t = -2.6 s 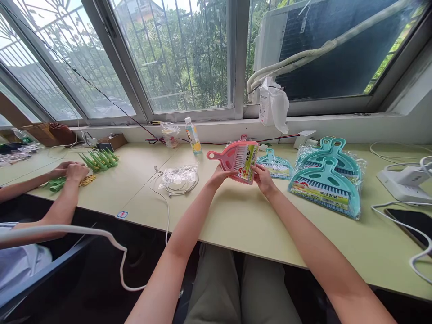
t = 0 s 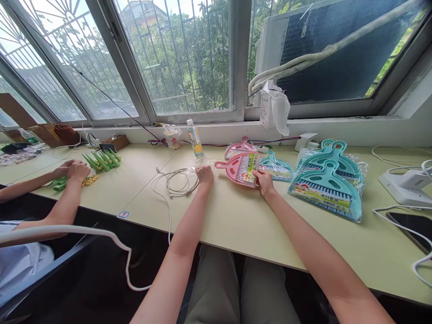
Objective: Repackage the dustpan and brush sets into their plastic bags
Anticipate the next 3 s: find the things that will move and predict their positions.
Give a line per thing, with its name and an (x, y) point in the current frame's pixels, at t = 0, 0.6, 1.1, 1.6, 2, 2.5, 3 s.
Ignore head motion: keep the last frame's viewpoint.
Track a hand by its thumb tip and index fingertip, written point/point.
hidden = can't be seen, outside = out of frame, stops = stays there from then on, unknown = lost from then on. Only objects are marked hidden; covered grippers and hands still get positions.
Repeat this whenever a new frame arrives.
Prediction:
clear plastic bag: (200, 166) (208, 153) (206, 152) (211, 152) (216, 148) (219, 146) (224, 146)
left hand: (210, 170)/(212, 171) (216, 162)/(219, 160) (213, 163)/(216, 161) (215, 162)/(219, 162) (222, 164)/(227, 161) (221, 161)/(216, 153) (222, 161)/(224, 156)

